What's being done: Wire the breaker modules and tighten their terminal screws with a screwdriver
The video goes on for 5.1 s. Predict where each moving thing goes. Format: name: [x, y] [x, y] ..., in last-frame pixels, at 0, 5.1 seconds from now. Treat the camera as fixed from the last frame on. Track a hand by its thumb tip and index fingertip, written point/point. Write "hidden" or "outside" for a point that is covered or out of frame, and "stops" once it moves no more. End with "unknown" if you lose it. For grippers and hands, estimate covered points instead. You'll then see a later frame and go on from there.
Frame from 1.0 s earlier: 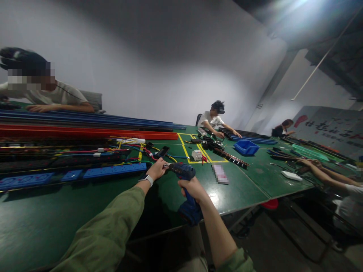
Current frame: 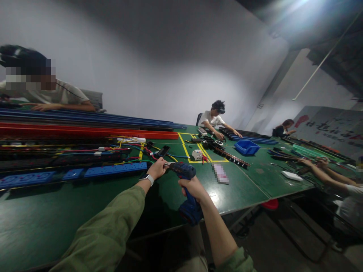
blue cordless drill: [188, 187] [191, 168]
left hand: [168, 166]/[168, 165] [162, 159]/[165, 160]
right hand: [180, 183]/[181, 179] [175, 162]/[176, 158]

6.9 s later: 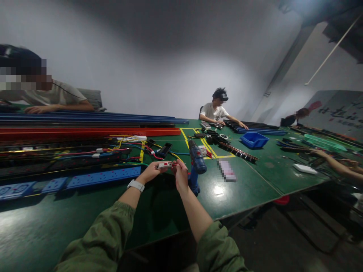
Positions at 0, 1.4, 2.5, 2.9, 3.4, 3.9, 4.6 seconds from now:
blue cordless drill: [196, 167] [196, 167] [196, 167] [196, 167] [196, 169] [196, 173] [195, 192]

